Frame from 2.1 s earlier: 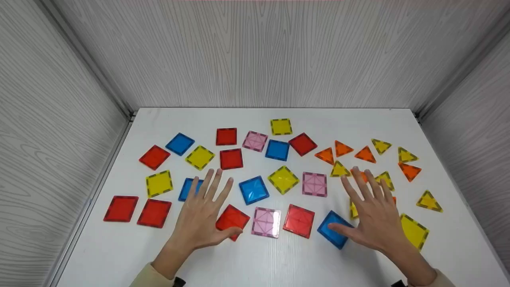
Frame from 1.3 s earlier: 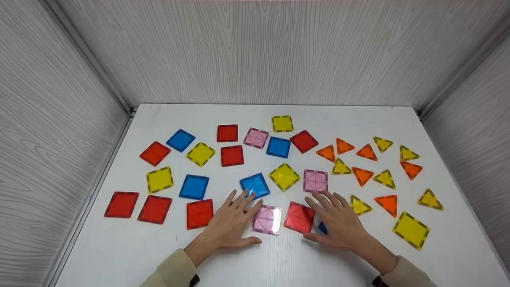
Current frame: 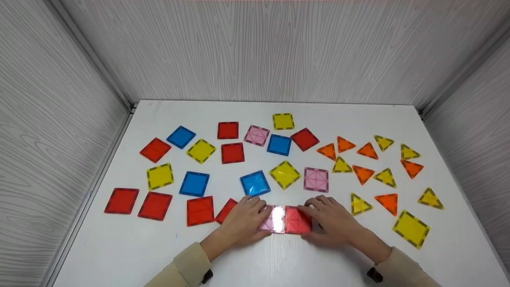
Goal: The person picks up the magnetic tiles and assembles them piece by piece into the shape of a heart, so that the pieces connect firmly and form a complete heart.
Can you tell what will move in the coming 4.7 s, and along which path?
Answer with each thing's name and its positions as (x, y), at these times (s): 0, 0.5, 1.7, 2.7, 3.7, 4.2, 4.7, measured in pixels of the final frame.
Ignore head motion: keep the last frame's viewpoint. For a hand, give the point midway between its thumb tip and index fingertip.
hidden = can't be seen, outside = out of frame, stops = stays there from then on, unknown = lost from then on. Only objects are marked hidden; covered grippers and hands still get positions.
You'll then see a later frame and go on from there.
pink square magnetic tile: (316, 179) (316, 180) (298, 197) (298, 197) (294, 197) stops
blue square magnetic tile: (255, 184) (255, 184) (255, 184) (256, 184) (268, 198) stops
left hand: (269, 217) (269, 219) (269, 218) (250, 182) (264, 196) (264, 207) unknown
right hand: (296, 214) (312, 175) (294, 194) (298, 199) (292, 199) (291, 177) (276, 168)

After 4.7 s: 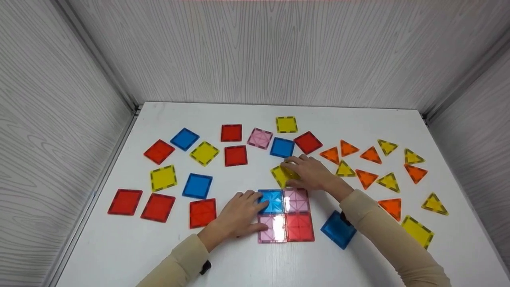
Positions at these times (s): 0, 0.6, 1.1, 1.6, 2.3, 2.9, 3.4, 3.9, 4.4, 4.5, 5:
yellow square magnetic tile: (285, 175) (292, 177) (293, 177) (296, 178) (297, 181) stops
red square magnetic tile: (235, 226) (235, 226) (235, 226) (235, 226) (235, 226) (235, 226) (235, 226) (239, 220) (239, 219) (239, 219) (240, 211)
right hand: (279, 171) (283, 172) (286, 171) (289, 172) (292, 176) (294, 182) (301, 178) stops

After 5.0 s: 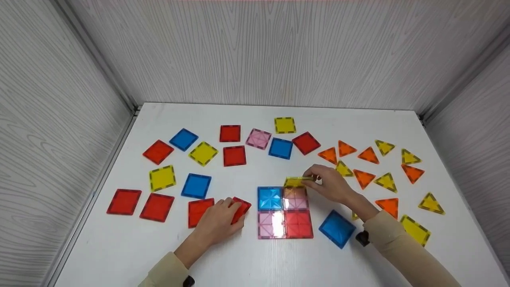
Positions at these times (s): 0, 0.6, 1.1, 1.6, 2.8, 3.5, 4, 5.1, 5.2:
red square magnetic tile: (238, 210) (235, 194) (244, 188) (269, 183) (274, 180) stops
red square magnetic tile: (200, 212) (200, 212) (200, 212) (200, 212) (200, 212) (204, 213) (203, 213) (225, 209) (229, 207)
left hand: (240, 209) (233, 192) (241, 183) (263, 177) (267, 171) (214, 201) (207, 209) (230, 205) (234, 202)

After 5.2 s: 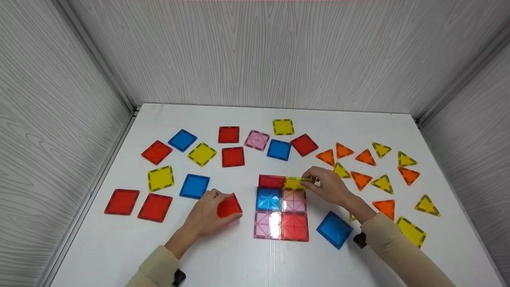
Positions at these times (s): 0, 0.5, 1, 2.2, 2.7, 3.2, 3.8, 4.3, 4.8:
pink square magnetic tile: (268, 225) (268, 225) (268, 225) (260, 220) (253, 210) (252, 206) stops
red square magnetic tile: (295, 226) (295, 226) (295, 226) (286, 228) (272, 228) (268, 227) stops
pink square magnetic tile: (294, 201) (294, 201) (294, 201) (292, 204) (289, 209) stops
yellow square magnetic tile: (296, 183) (295, 184) (295, 184) (296, 186) (298, 194) stops
red square magnetic tile: (272, 182) (272, 182) (272, 182) (273, 179) (280, 178) stops
red square magnetic tile: (228, 206) (250, 199) (257, 194) (257, 185) (263, 177) stops
left hand: (233, 203) (252, 188) (256, 182) (254, 185) (255, 175) (253, 173) (203, 175) (199, 177) (199, 179)
right hand: (298, 179) (298, 179) (298, 179) (300, 181) (300, 192) (301, 196) stops

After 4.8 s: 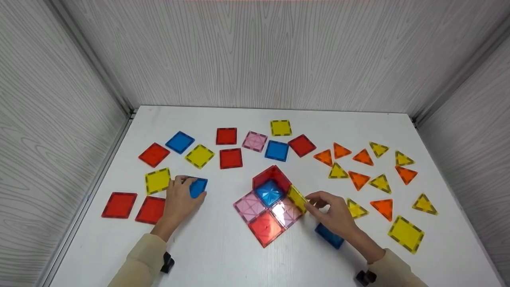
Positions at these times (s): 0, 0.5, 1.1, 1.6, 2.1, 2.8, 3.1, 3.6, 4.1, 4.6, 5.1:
pink square magnetic tile: (249, 206) (249, 206) (249, 206) (249, 206) (249, 206) (249, 206) (250, 208) (253, 201) (256, 197) stops
red square magnetic tile: (266, 228) (266, 228) (266, 228) (266, 228) (266, 228) (266, 228) (266, 229) (262, 226) (258, 222) stops
blue square magnetic tile: (269, 193) (269, 193) (269, 193) (269, 193) (269, 193) (269, 193) (270, 193) (275, 194) (280, 196) stops
yellow square magnetic tile: (297, 199) (297, 199) (297, 199) (297, 199) (297, 199) (298, 200) (298, 200) (301, 209) (300, 219) stops
red square magnetic tile: (282, 179) (282, 179) (282, 179) (282, 179) (282, 179) (282, 179) (283, 179) (290, 183) (296, 189) stops
red square magnetic tile: (264, 177) (264, 177) (264, 177) (264, 177) (264, 177) (264, 177) (264, 177) (273, 176) (281, 178) stops
blue square magnetic tile: (197, 187) (204, 187) (230, 190) (240, 193) (242, 193) (243, 192) (244, 192) (249, 184) (256, 179) stops
left hand: (197, 181) (206, 181) (230, 182) (239, 183) (240, 183) (233, 189) (233, 188) (238, 178) (244, 171) (239, 170) (195, 186)
right hand: (301, 198) (301, 198) (301, 198) (301, 198) (301, 199) (288, 182) (287, 182) (293, 187) (295, 195) stops

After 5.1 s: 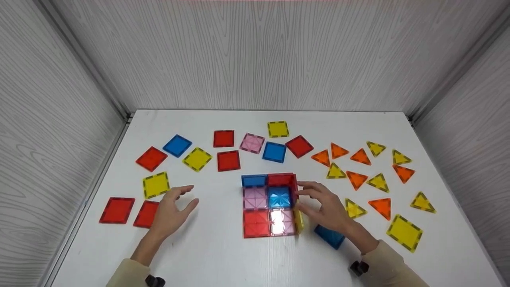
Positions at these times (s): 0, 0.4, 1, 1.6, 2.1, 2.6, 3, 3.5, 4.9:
yellow square magnetic tile: (299, 220) (299, 220) (299, 220) (299, 220) (299, 220) (299, 220) (299, 220) (299, 220) (290, 227)
red square magnetic tile: (294, 190) (294, 190) (294, 190) (294, 190) (294, 190) (294, 190) (294, 190) (294, 190) (298, 199)
red square magnetic tile: (147, 214) (153, 213) (153, 212) (167, 206) (198, 197) (227, 197) (241, 193) (242, 192) (247, 184)
left hand: (193, 189) (159, 202) (156, 206) (169, 202) (198, 192) (225, 190) (237, 186) (239, 185) (243, 182)

